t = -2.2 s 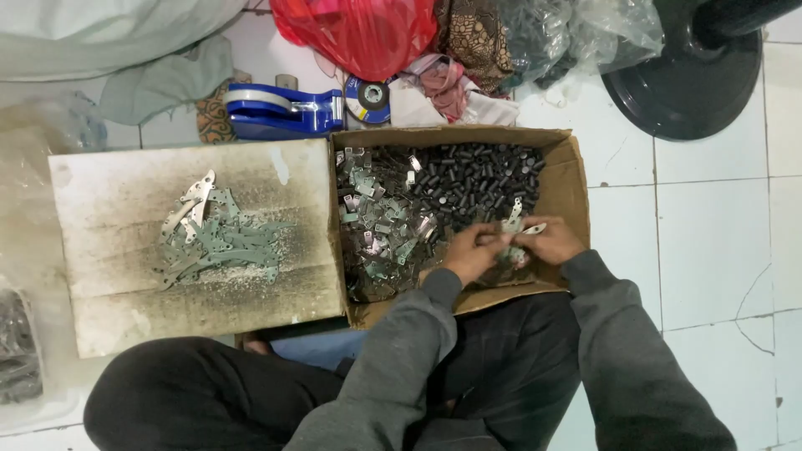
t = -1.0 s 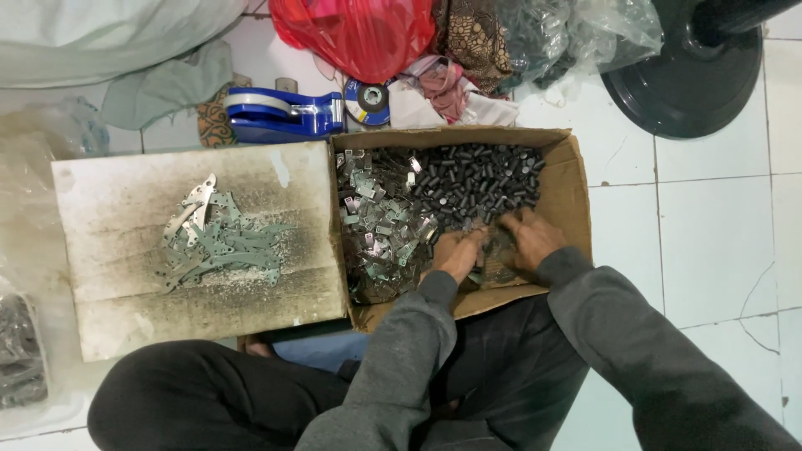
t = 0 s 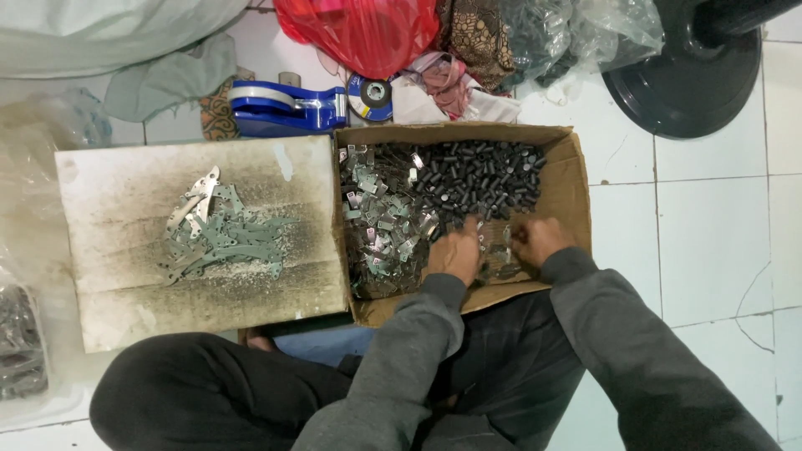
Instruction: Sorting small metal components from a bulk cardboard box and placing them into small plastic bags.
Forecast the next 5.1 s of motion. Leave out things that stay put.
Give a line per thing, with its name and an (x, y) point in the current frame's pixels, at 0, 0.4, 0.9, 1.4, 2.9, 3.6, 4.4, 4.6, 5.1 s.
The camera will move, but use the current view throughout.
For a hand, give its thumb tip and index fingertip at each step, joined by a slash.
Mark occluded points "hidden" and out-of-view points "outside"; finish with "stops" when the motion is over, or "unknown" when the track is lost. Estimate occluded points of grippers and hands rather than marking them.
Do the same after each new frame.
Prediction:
handful of flat metal plates: (497, 254) (499, 261) (497, 268) (499, 264) (244, 230) hidden hidden hidden hidden
handful of flat metal plates: hidden hidden hidden hidden hidden (480, 275) (520, 259) (525, 252) (528, 264)
left hand: (475, 254)/(470, 246) (472, 268)/(469, 274) (473, 261)/(471, 276) (477, 272)/(472, 277) (183, 262)/(201, 206) (422, 274)/(424, 258) (505, 261)/(502, 262) (505, 262)/(501, 265) (511, 267)/(506, 272)
right hand: (509, 244)/(517, 233) (514, 270)/(506, 229) (507, 276)/(511, 263) (512, 273)/(513, 271) (295, 246)/(269, 209) (522, 241)/(519, 221) (522, 270)/(527, 266) (545, 245)/(542, 246) (534, 269)/(544, 270)

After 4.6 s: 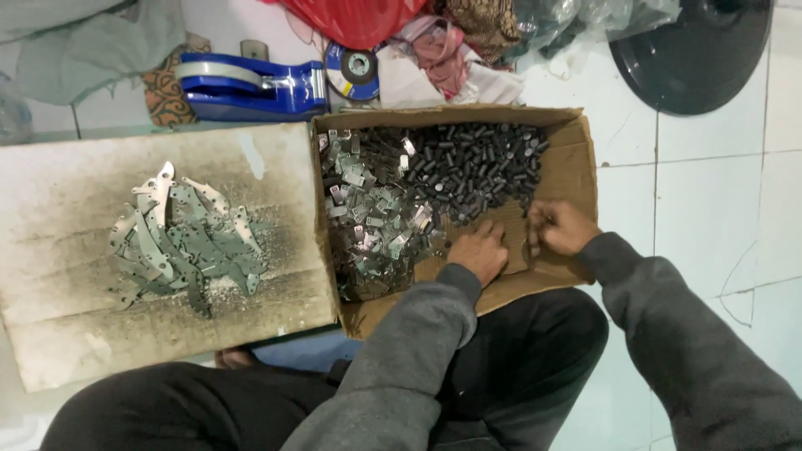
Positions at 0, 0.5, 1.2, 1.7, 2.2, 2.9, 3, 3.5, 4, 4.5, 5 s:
handful of flat metal plates: (516, 251) (518, 259) (520, 253) (475, 234) (241, 298) hidden hidden hidden hidden hidden hidden
left hand: (494, 256)/(489, 259) (499, 260)/(494, 265) (493, 262)/(488, 268) (459, 228)/(454, 216) (231, 259)/(230, 245) (322, 281)/(325, 257) (412, 293)/(408, 275) (469, 274)/(468, 278) (469, 269)/(466, 273) (487, 263)/(486, 254) (490, 252)/(484, 269)
right hand: (537, 240)/(533, 241) (522, 260)/(533, 260) (546, 228)/(534, 233) (500, 206)/(493, 224) (288, 245)/(281, 249) (446, 235)/(443, 214) (493, 250)/(488, 231) (531, 253)/(536, 244) (529, 274)/(540, 261) (533, 275)/(535, 267) (542, 233)/(540, 225)

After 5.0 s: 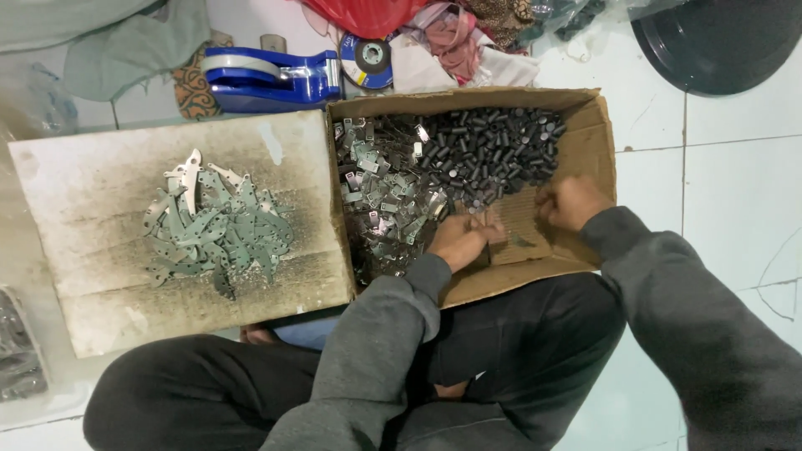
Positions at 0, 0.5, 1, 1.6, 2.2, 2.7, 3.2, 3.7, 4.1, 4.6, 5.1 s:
pile of curved metal plates: (218, 225) (218, 225) (218, 225) (218, 225) (218, 225) (218, 225) (218, 225) (218, 225) (218, 225) (218, 214) (182, 237)
handful of flat metal plates: hidden hidden hidden hidden (510, 241) (508, 245) (503, 242) (464, 223) (415, 222) hidden hidden
left hand: (490, 223)/(485, 240) (490, 244)/(489, 236) (484, 259)/(473, 273) (485, 288)/(477, 294) (475, 250)/(481, 270) (485, 258)/(480, 270) (481, 258)/(474, 263) (459, 209)/(443, 197) (371, 208)/(396, 202) (228, 240)/(182, 183) (207, 296)/(142, 173)
right hand: (543, 208)/(542, 200) (520, 237)/(519, 214) (538, 236)/(545, 226) (525, 234)/(539, 217) (511, 248)/(518, 237) (517, 254)/(527, 242) (520, 235)/(533, 233) (599, 171)/(589, 161) (435, 193)/(411, 183) (233, 277)/(214, 192) (202, 307)/(152, 183)

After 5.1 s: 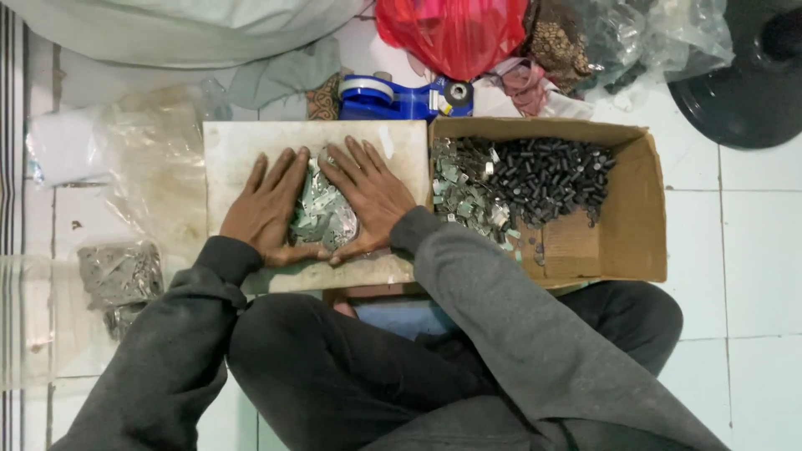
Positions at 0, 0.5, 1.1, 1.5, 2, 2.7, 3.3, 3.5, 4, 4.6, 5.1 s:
small clear plastic bag: hidden hidden hidden hidden (163, 201) (149, 166) (230, 267) (246, 268) (233, 269) (213, 282) (232, 243)
left hand: (331, 259)/(308, 153) (302, 217)/(305, 171) (343, 249)/(309, 167) (331, 226)/(287, 155) (193, 240)/(182, 230) (158, 247)/(165, 250) (209, 259)/(131, 265) (272, 280)/(224, 248) (194, 277)/(180, 262) (182, 286)/(182, 276) (212, 277)/(233, 268)
right hand: (326, 268)/(316, 160) (313, 208)/(306, 177) (350, 159)/(354, 127) (355, 154)/(356, 128) (198, 197)/(167, 154) (148, 89)/(149, 52) (247, 239)/(272, 247) (254, 235)/(279, 240) (247, 265)/(258, 254) (311, 252)/(322, 218) (260, 253)/(285, 204)

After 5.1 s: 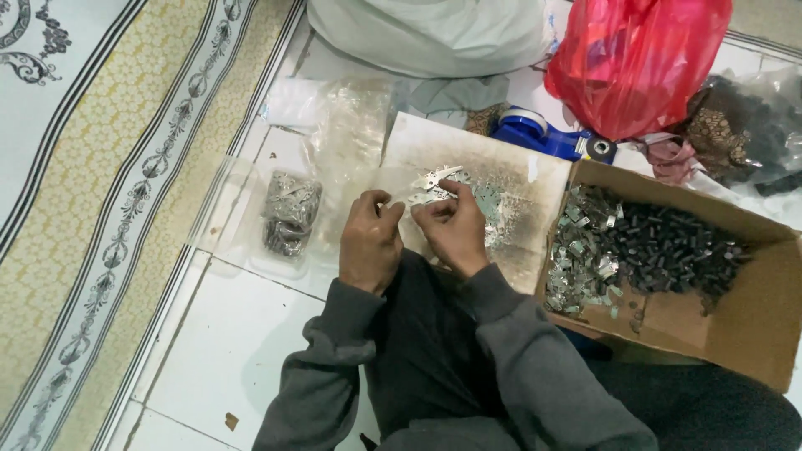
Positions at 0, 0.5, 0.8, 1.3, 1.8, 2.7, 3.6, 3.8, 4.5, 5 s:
pile of curved metal plates: (461, 200) (452, 196) (450, 189) (459, 181) (455, 227) stops
bunch of curved metal plates: hidden hidden hidden (487, 190) (523, 179) (545, 180) (486, 191) (480, 194) (477, 196) (474, 203)
left hand: (387, 210)/(401, 209) (393, 206)/(395, 192) (429, 196)/(432, 178) (445, 196)/(450, 181) (455, 203)/(456, 186) (460, 209)/(462, 183) (467, 215)/(466, 182) (469, 217)/(467, 184) (459, 218)/(453, 186) (463, 215)/(461, 181)
right hand: (413, 211)/(441, 183) (449, 227)/(486, 180) (454, 214)/(470, 165) (479, 180)/(485, 180) (526, 147)/(525, 148) (574, 139)/(567, 160) (504, 170)/(499, 186) (502, 185)/(491, 190) (485, 191)/(491, 172) (466, 226)/(485, 196)

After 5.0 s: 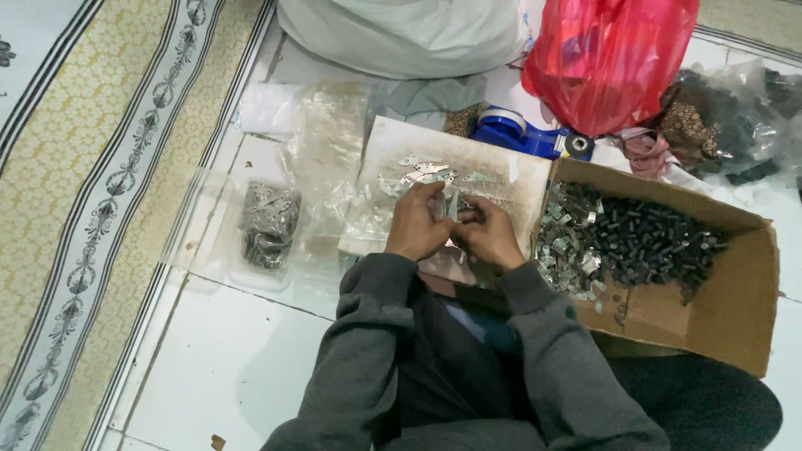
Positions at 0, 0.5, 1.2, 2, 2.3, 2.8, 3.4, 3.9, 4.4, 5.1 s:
small clear plastic bag: (378, 203) (378, 205) (353, 178) (355, 190) (367, 198) (392, 196) (377, 193) (372, 193) stops
bunch of curved metal plates: (455, 207) (448, 208) hidden hidden hidden hidden (354, 201) stops
bunch of curved metal plates: hidden hidden hidden hidden hidden (445, 201) (491, 174) (493, 168) (449, 175) (464, 143)
left hand: (445, 221)/(441, 186) (447, 220)/(452, 184) (309, 137)/(336, 137) (320, 167)/(345, 140) (337, 176)/(359, 157) (396, 175)/(406, 154) (429, 176)/(436, 152) (436, 189)/(436, 152) (446, 191)/(445, 156) (440, 186)/(436, 141)
right hand: (448, 231)/(466, 200) (456, 211)/(449, 193) (363, 175)/(378, 167) (410, 189)/(409, 150) (404, 226)/(401, 184) (433, 193)/(442, 193) (472, 159)/(475, 163) (485, 148)/(490, 141) (452, 183)/(444, 165) (457, 153)/(459, 132)

